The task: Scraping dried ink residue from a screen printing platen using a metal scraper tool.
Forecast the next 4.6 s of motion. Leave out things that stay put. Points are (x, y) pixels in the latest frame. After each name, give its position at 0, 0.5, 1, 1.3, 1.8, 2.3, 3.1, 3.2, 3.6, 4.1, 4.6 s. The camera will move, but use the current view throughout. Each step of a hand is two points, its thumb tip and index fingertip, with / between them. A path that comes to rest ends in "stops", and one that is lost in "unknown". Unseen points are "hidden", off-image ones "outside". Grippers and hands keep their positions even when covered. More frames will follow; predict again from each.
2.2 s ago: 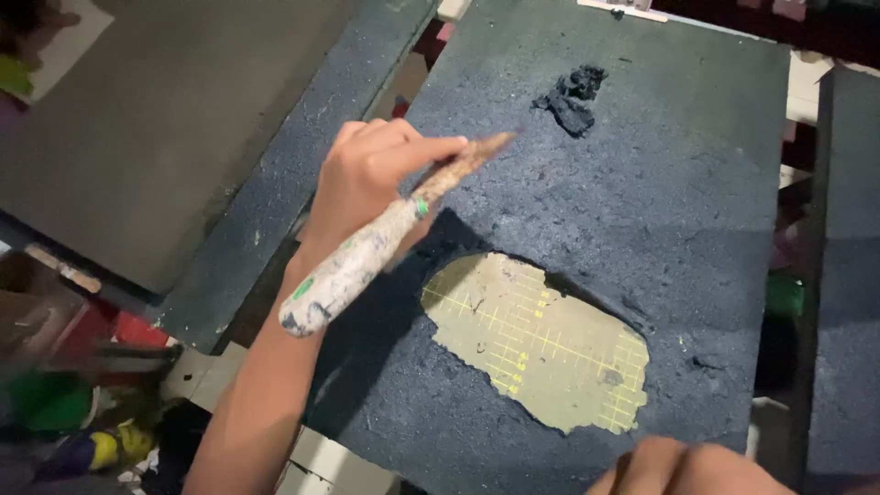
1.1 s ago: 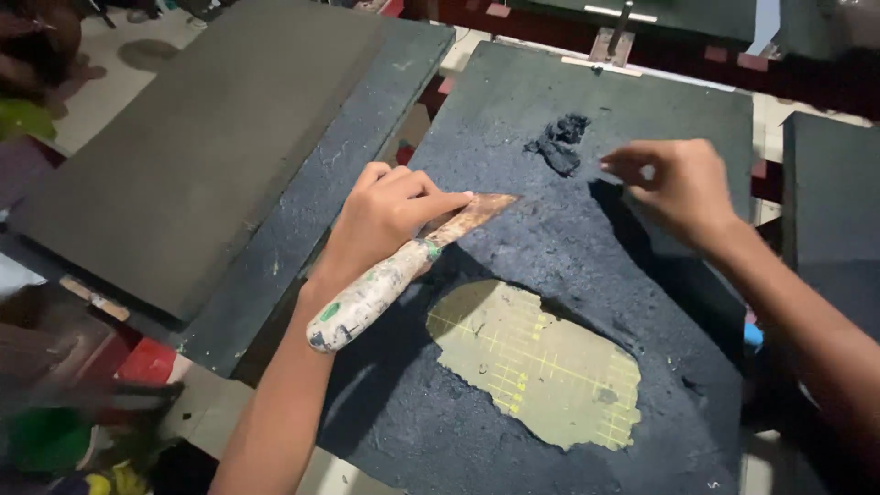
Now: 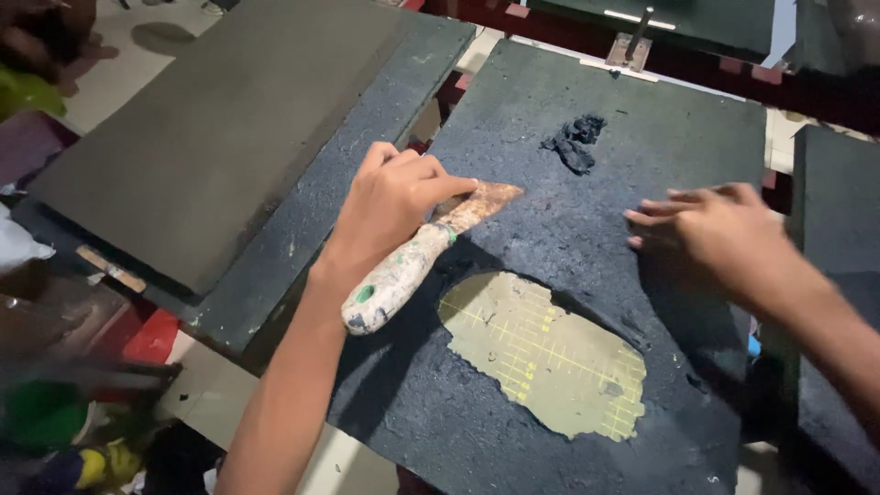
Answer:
metal scraper with white handle: (429, 243) (534, 368) (517, 339) (508, 304) (520, 364) (476, 323) (513, 348) (511, 347) (497, 345) (565, 293) (499, 341)
left hand: (431, 176)/(467, 185) (492, 303)/(489, 310) (477, 283)/(476, 288) (457, 281)/(475, 277) (472, 309)/(477, 314) (454, 265)/(458, 273) (479, 276)/(484, 297) (480, 267)/(486, 289) (478, 260)/(479, 287) (496, 242)/(507, 255) (488, 264)/(486, 293)
right hand: (638, 253)/(637, 223) (534, 330)/(504, 290) (521, 294)/(518, 300) (510, 285)/(514, 286) (513, 308)/(522, 316) (505, 282)/(498, 281) (528, 307)/(528, 313) (529, 297)/(528, 303) (525, 289)/(521, 306) (571, 287)/(560, 271) (541, 296)/(535, 304)

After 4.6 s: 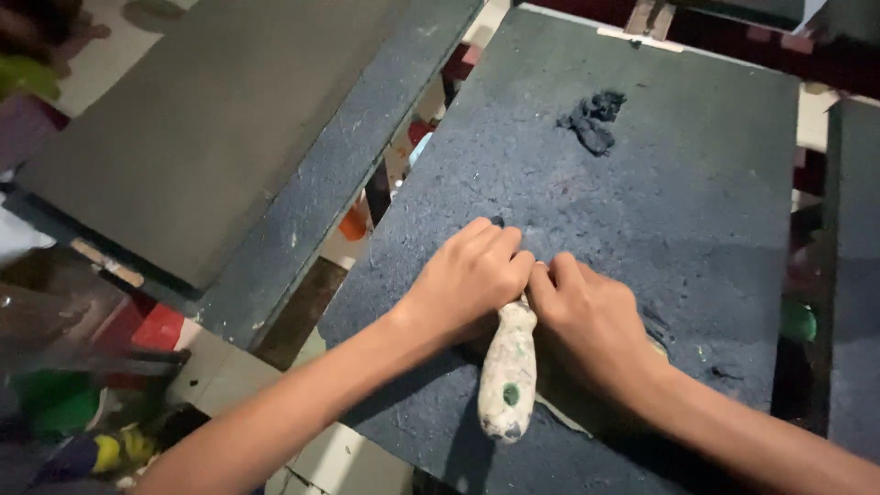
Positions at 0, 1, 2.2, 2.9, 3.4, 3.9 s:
metal scraper with white handle: (516, 327) (521, 345) (550, 345) (550, 331) (564, 298) (545, 331)
left hand: (504, 246)/(502, 277) (534, 283)/(528, 276) (532, 267)/(528, 287) (538, 243)/(528, 276) (524, 240)/(532, 266) (535, 244)/(530, 270)
right hand: (559, 279)/(553, 287) (559, 293)/(559, 287) (579, 294)/(579, 303) (589, 296)/(581, 302) (587, 287)/(583, 286) (570, 302)/(574, 286)

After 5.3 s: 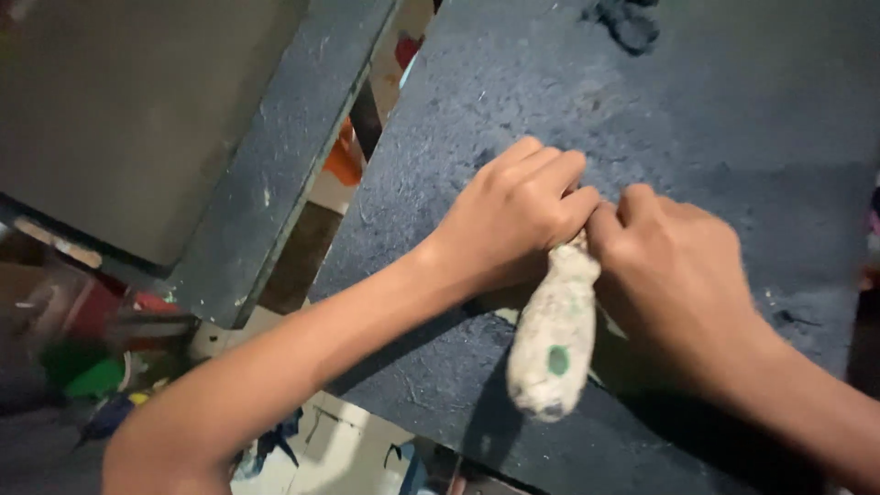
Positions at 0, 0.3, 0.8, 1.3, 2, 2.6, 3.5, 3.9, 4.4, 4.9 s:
metal scraper with white handle: (571, 275) (570, 270) (745, 157) (806, 344) (775, 425) (764, 400) (774, 407) (773, 403) (779, 405) (768, 400)
left hand: (573, 190)/(556, 218) (564, 169)/(550, 211) (648, 115)/outside (589, 197)/(577, 189) (598, 164)/(574, 183) (597, 145)/(571, 177) (612, 221)/(583, 159) (610, 216)/(580, 178) (617, 185)/(571, 185) (587, 65)/(526, 98)
right hand: (622, 243)/(626, 246) (631, 245)/(633, 256) (709, 114)/(692, 84) (765, 250)/(747, 191) (728, 316)/(704, 284) (726, 308)/(694, 275) (716, 307)/(699, 280) (713, 306)/(696, 277) (711, 305)/(700, 278) (716, 304)/(691, 276)

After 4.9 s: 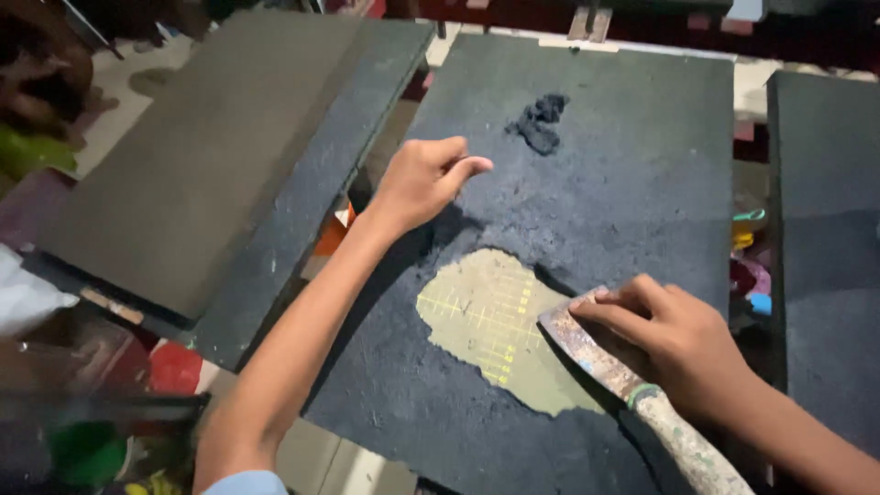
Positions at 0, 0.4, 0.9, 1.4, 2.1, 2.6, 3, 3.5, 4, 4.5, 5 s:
metal scraper with white handle: (648, 403) (649, 403) (650, 401) (647, 403) (689, 276) (572, 231) (526, 185) (523, 351) (490, 335) (487, 332) (497, 333)
small dark scrap of dried ink: (447, 234) (447, 234) (447, 234) (447, 234) (447, 234) (447, 234) (397, 287) (389, 279) (382, 270) (375, 261) (486, 126)
left hand: (487, 168)/(450, 190) (490, 196)/(456, 168) (429, 131)/(435, 139) (443, 206)/(433, 202) (423, 252)/(429, 234) (399, 270)/(405, 239) (422, 294)/(418, 270) (404, 279)/(407, 284) (413, 275)/(404, 279) (403, 240)/(400, 237) (496, 130)/(482, 139)
right hand: (605, 330)/(578, 307) (601, 332)/(577, 306) (610, 332)/(580, 310) (609, 332)/(578, 312) (590, 275)/(602, 288) (482, 241)/(494, 247) (457, 224)/(465, 193) (479, 330)/(447, 312) (454, 299)/(433, 298) (447, 298)/(433, 294) (460, 302)/(443, 294)

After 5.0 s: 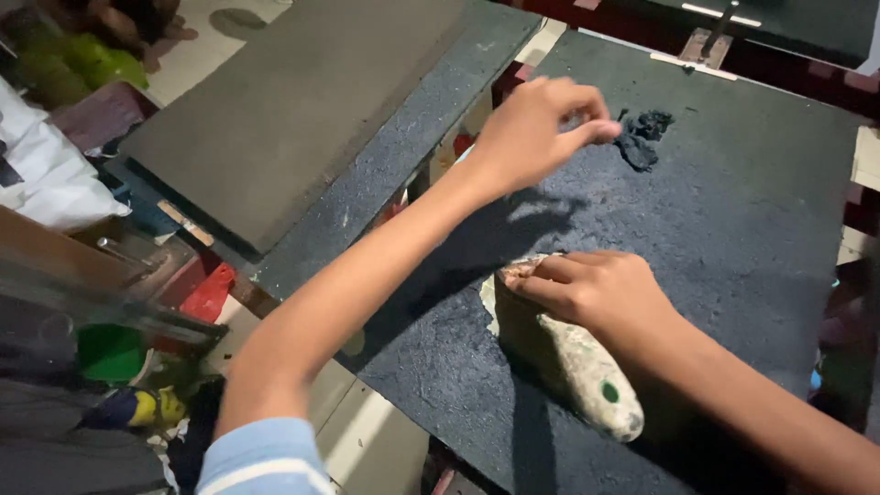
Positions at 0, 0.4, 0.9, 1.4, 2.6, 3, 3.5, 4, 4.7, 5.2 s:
metal scraper with white handle: (564, 337) (585, 320) (606, 290) (539, 306) (563, 310) (566, 292) (558, 310) (533, 285) (579, 355) (573, 334)
left hand: (619, 130)/(597, 137) (655, 134)/(642, 127) (654, 115)/(667, 49) (430, 247)/(428, 222) (501, 274)/(499, 269) (497, 261)/(507, 265) (504, 258)/(507, 282) (493, 238)/(502, 250) (503, 330)/(491, 321) (427, 243)/(427, 228)
right hand: (530, 297)/(516, 285) (543, 288)/(521, 277) (553, 271)/(533, 250) (524, 269)/(512, 257) (533, 274)/(535, 282) (540, 271)/(531, 267) (544, 279)/(533, 282) (526, 259)/(539, 274) (530, 337)/(514, 313) (549, 315)/(502, 276)

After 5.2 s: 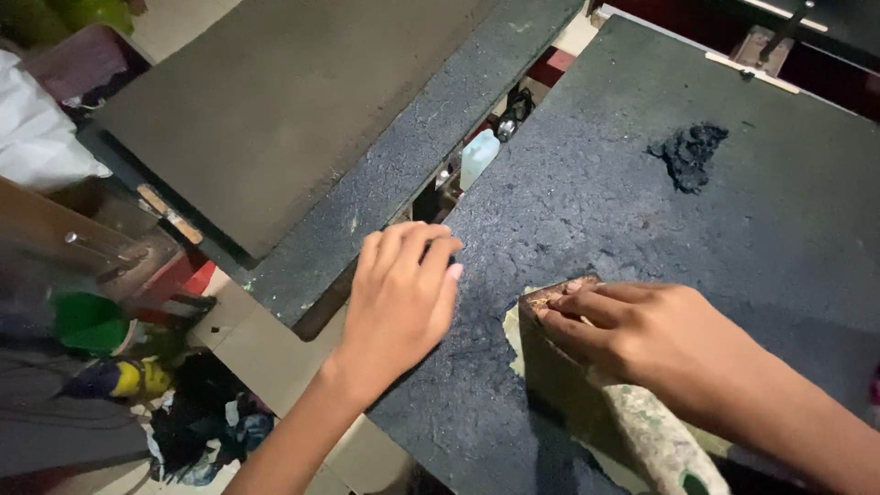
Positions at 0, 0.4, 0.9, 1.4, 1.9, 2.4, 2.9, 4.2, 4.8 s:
metal scraper with white handle: (619, 393) (605, 356) (637, 376) (622, 382) (603, 387) (616, 381) (606, 378) (644, 460) (664, 488)
left hand: (458, 275)/(458, 256) (452, 276)/(426, 225) (449, 273)/(419, 229) (453, 273)/(421, 230) (452, 277)/(419, 228) (453, 277)/(421, 230) (454, 279)/(422, 229) (555, 397)/(551, 342) (584, 391)/(563, 416)
right hand: (588, 363)/(539, 316) (590, 316)/(535, 290) (616, 339)/(558, 313) (597, 349)/(550, 314) (580, 337)/(549, 314) (611, 337)/(552, 315) (603, 343)/(549, 311) (594, 406)/(573, 378) (667, 487)/(636, 378)

